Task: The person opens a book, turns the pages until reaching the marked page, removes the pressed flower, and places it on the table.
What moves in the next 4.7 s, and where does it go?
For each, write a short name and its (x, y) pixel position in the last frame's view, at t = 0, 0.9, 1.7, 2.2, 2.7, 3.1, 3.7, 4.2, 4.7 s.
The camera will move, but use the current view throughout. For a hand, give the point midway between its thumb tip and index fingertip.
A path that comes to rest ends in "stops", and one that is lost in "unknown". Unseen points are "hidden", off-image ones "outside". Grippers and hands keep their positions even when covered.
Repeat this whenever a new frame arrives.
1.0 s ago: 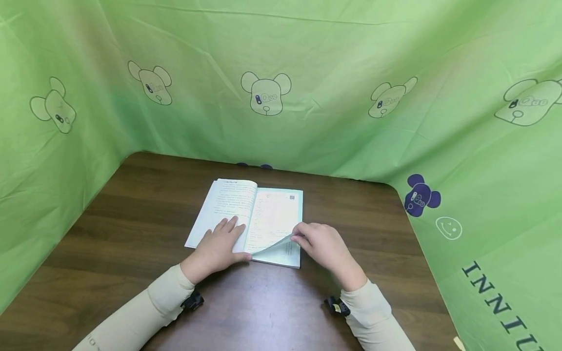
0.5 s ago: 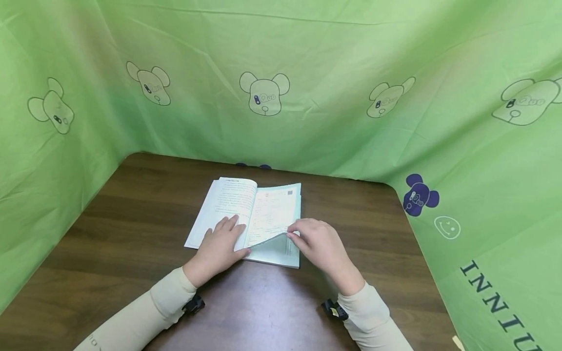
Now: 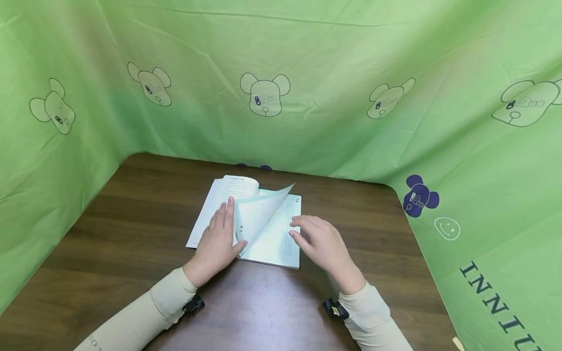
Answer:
left hand: (254, 221) (262, 234) (259, 237) (258, 237) (259, 238) (263, 245) (265, 246) (260, 229) (258, 226)
right hand: (305, 229) (301, 248) (300, 253) (303, 255) (309, 258) (306, 245) (305, 235) (309, 227) (308, 230)

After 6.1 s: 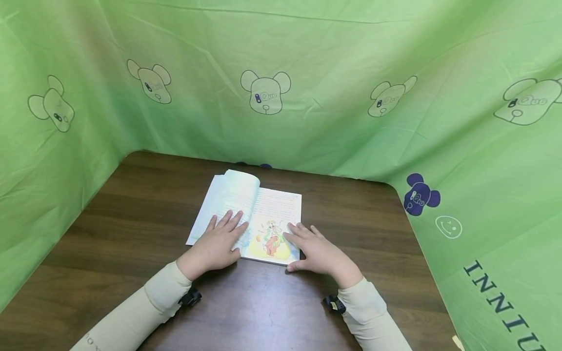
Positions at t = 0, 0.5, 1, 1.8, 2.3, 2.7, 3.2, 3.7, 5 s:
left hand: (258, 235) (258, 236) (260, 237) (265, 241) (263, 237) (255, 221) (260, 228) (260, 234) (260, 234)
right hand: (300, 251) (301, 253) (310, 259) (306, 238) (307, 227) (309, 226) (301, 238) (300, 248) (307, 255)

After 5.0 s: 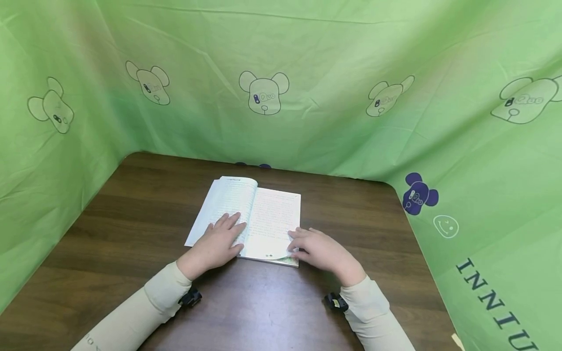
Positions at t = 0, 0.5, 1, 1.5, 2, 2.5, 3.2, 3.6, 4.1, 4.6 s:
right hand: (306, 254) (306, 244) (305, 235) (306, 225) (309, 221) (310, 226) (307, 226) (307, 223) (303, 223) (301, 227)

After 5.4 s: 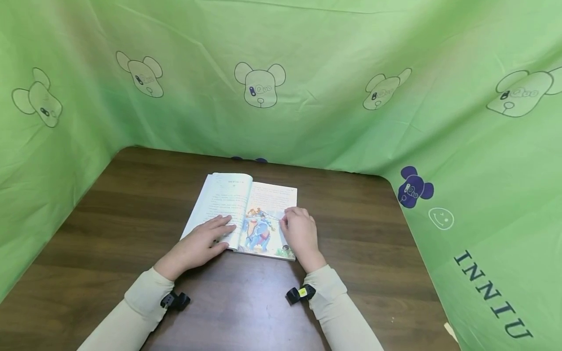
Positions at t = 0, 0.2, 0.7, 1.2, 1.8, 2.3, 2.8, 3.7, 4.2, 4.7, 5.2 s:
pressed orange flower sprig: (263, 214) (264, 213) (263, 214) (264, 212) (275, 201) (303, 196) (317, 202) (319, 208) stops
right hand: (298, 222) (299, 222) (301, 225) (302, 222) (313, 213) (337, 211) (351, 218) (353, 225) (353, 224) (353, 213) (326, 212)

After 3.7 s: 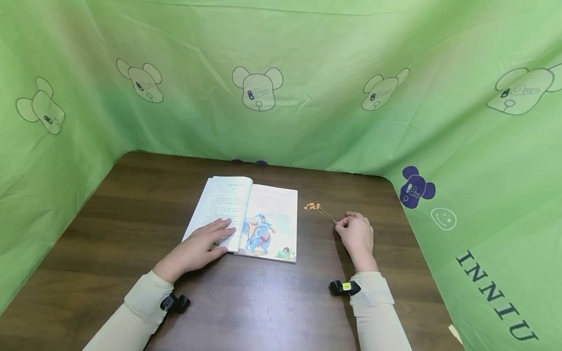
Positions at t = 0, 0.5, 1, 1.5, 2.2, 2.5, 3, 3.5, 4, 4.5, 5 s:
right hand: (354, 227) (353, 225) (354, 214) (326, 214) (305, 225) (300, 231) (297, 241) stops

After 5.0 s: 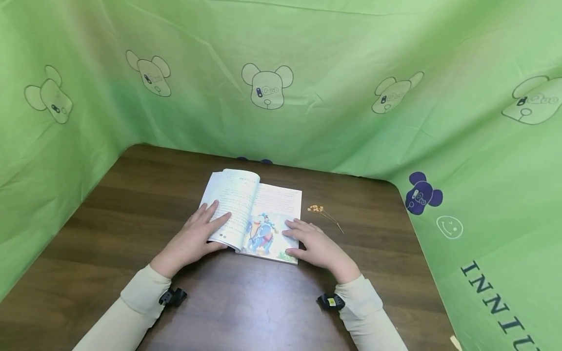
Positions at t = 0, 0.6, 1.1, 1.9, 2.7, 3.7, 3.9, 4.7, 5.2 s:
yellow-covered illustrated book: (250, 214) (252, 215) (255, 212) (258, 212) (264, 214) (270, 217) stops
left hand: (242, 229) (250, 229) (258, 215) (261, 202) (262, 198) (283, 203) (288, 209) (296, 232) (287, 239)

